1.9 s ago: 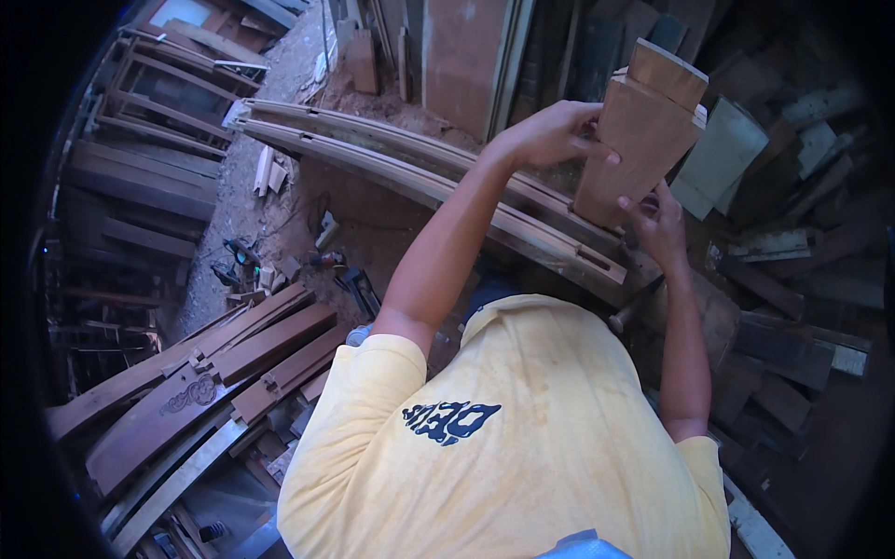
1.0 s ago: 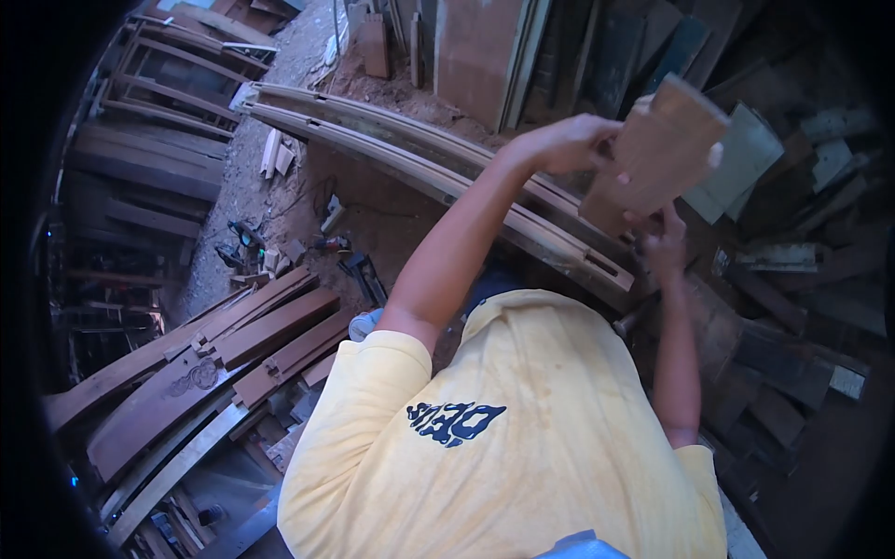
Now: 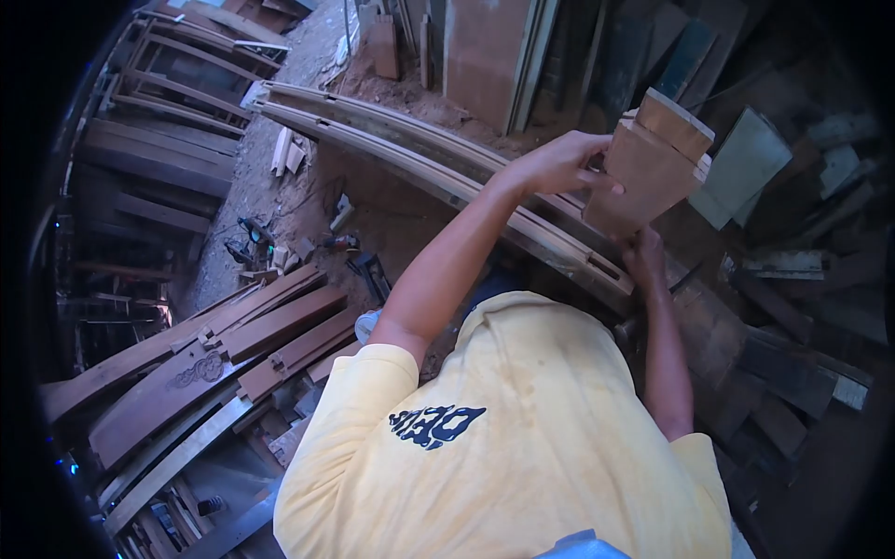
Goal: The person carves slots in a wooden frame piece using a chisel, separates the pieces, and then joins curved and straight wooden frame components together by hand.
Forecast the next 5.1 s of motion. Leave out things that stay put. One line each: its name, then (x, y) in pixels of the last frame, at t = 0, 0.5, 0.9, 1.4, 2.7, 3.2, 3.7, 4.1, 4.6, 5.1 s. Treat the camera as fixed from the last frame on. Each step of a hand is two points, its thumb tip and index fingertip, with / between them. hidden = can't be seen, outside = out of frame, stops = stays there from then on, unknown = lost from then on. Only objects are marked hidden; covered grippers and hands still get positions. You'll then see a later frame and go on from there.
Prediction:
short wooden rail with tenons: (645, 168) (647, 169) (651, 168) (638, 167) (637, 184) stops
left hand: (619, 194)/(627, 165) (614, 200)/(625, 157) (613, 197)/(623, 159) (614, 201)/(617, 162) (458, 221)/(448, 190) (409, 351)/(410, 355) (318, 244)/(320, 243) (318, 257)/(324, 260) (277, 250)/(282, 257) (279, 206)/(283, 213)
right hand: (616, 235)/(626, 221) (605, 238)/(614, 219) (605, 240)/(620, 216) (653, 303)/(670, 310) (647, 254)/(646, 229) (779, 249)/(790, 269) (320, 18)/(321, 3) (361, 31)/(365, 22) (416, 29)/(422, 24) (424, 19)/(432, 18)

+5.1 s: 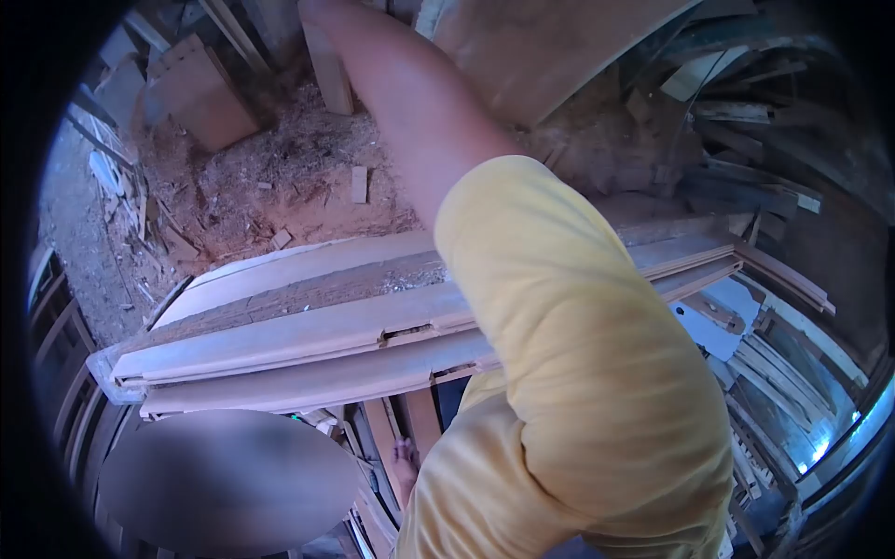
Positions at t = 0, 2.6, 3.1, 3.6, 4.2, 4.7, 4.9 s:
grooved wooden rail with tenons: (330, 67) (448, 525) (459, 536) (455, 545) stops
wide wooden rail with tenons: (204, 95) (204, 95) (204, 95) (204, 95) (204, 95) (186, 113) (177, 158)
right hand: outside (444, 500)/(440, 470) (452, 502)/(474, 469) (368, 468)/(374, 467) (164, 122)/(172, 76) (164, 96)/(168, 63) (151, 165)/(142, 151)

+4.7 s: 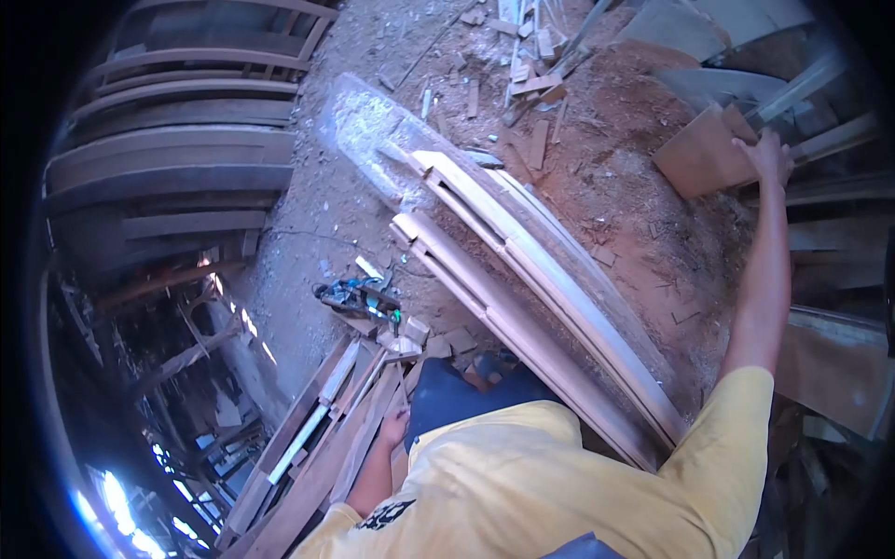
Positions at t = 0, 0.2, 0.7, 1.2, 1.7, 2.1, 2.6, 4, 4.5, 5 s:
wide wooden rail with tenons: (708, 151) (684, 170) (620, 353) (443, 304) (398, 280) (384, 265) (395, 218) (377, 252) stops
long mortised wooden frame piece: (559, 377) (559, 377) (559, 377) (559, 377) (559, 377) (559, 377) (559, 377) (559, 377) (636, 375) (591, 409)
left hand: (410, 412)/(411, 410) (412, 390)/(411, 385) (404, 287)/(402, 279) (354, 194)/(351, 169) (371, 202)/(367, 173) (402, 202)/(410, 186) (430, 195)/(435, 164) (423, 248)/(384, 182) (550, 409)/(540, 370) (496, 460)/(540, 439)
right hand: (739, 147)/(760, 135) (698, 169)/(702, 146) (603, 353)/(601, 312) outside/(554, 558) (337, 481)/(381, 464) (214, 383)/(215, 356) (214, 295)/(209, 252) outside (666, 501)/(678, 499) (619, 534)/(630, 524)

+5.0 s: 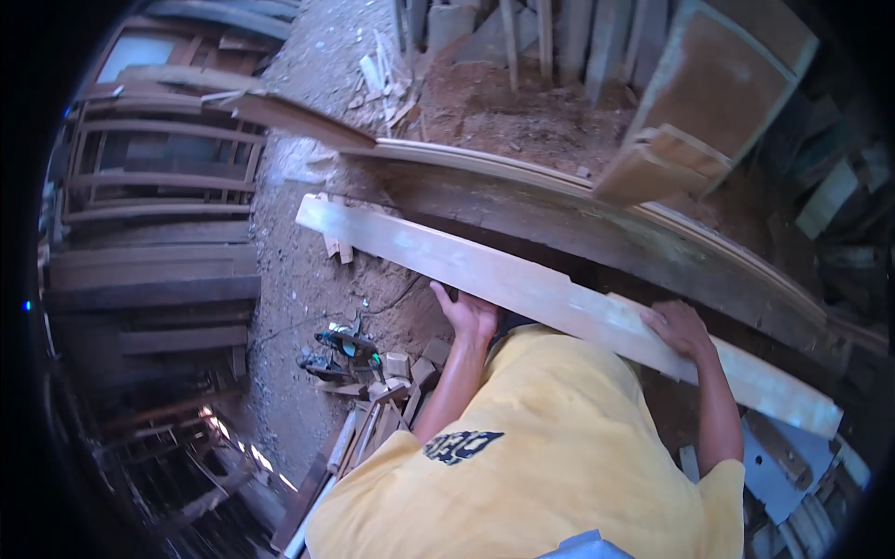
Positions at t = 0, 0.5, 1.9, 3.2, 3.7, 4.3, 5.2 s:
long mortised wooden frame piece: (559, 300) (563, 300) (628, 268) hidden hidden outside outside
left hand: (430, 285)/(469, 261) (476, 289)/(485, 288) (555, 312)/(607, 264) unknown
right hand: (643, 320)/(655, 317) (615, 347)/(616, 352) (764, 417)/(786, 421) unknown

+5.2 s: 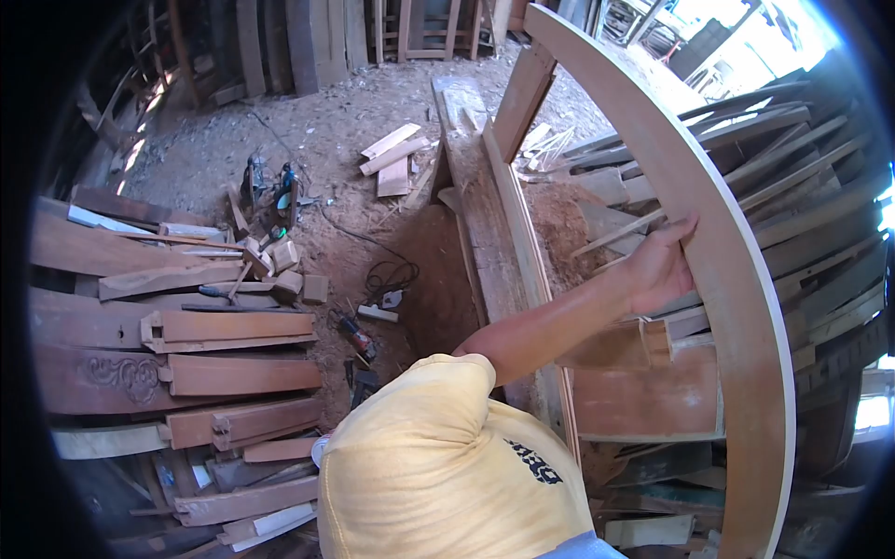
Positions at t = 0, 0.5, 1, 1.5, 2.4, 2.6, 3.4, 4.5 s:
long mortised wooden frame piece: (727, 259) (743, 266) (746, 238) (735, 256) (695, 344) (693, 343) (681, 426) outside
left hand: (692, 207)/(721, 220) (708, 205)/(732, 218) (708, 186)/(734, 198) (698, 204)/(724, 214) (654, 344)/(659, 323) (652, 343)/(660, 318) (657, 312)/(657, 274) outside
right hand: (749, 554)/outside (773, 547)/outside (799, 533)/(802, 545) (772, 546)/outside (712, 531)/(726, 537) (709, 527)/(724, 533) (674, 524)/(685, 545) outside

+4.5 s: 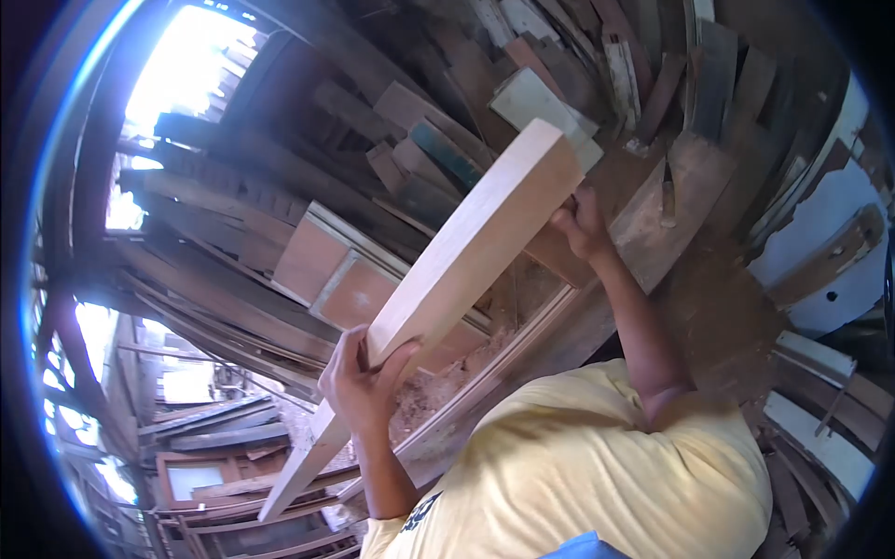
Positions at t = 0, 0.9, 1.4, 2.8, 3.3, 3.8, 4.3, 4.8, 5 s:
long mortised wooden frame piece: (399, 328) (392, 319) (388, 318) (408, 324) (393, 340) (357, 389) (290, 496) (293, 476) (293, 469)
left hand: (415, 346)/(374, 336) (387, 357)/(346, 343) (384, 360)/(340, 349) (407, 353)/(373, 338) (420, 340)/(368, 324) (245, 464)/(228, 455) (276, 500)/(267, 501) (393, 470)/(390, 472) (388, 466)/(371, 460)
right hand: (552, 204)/(548, 178) (527, 226)/(542, 189) (541, 231)/(552, 197) (543, 244)/(550, 189) (468, 185)/(446, 163) (415, 203)/(411, 174) (283, 489)/(257, 456) (295, 473)/(281, 453) (303, 458)/(293, 439)

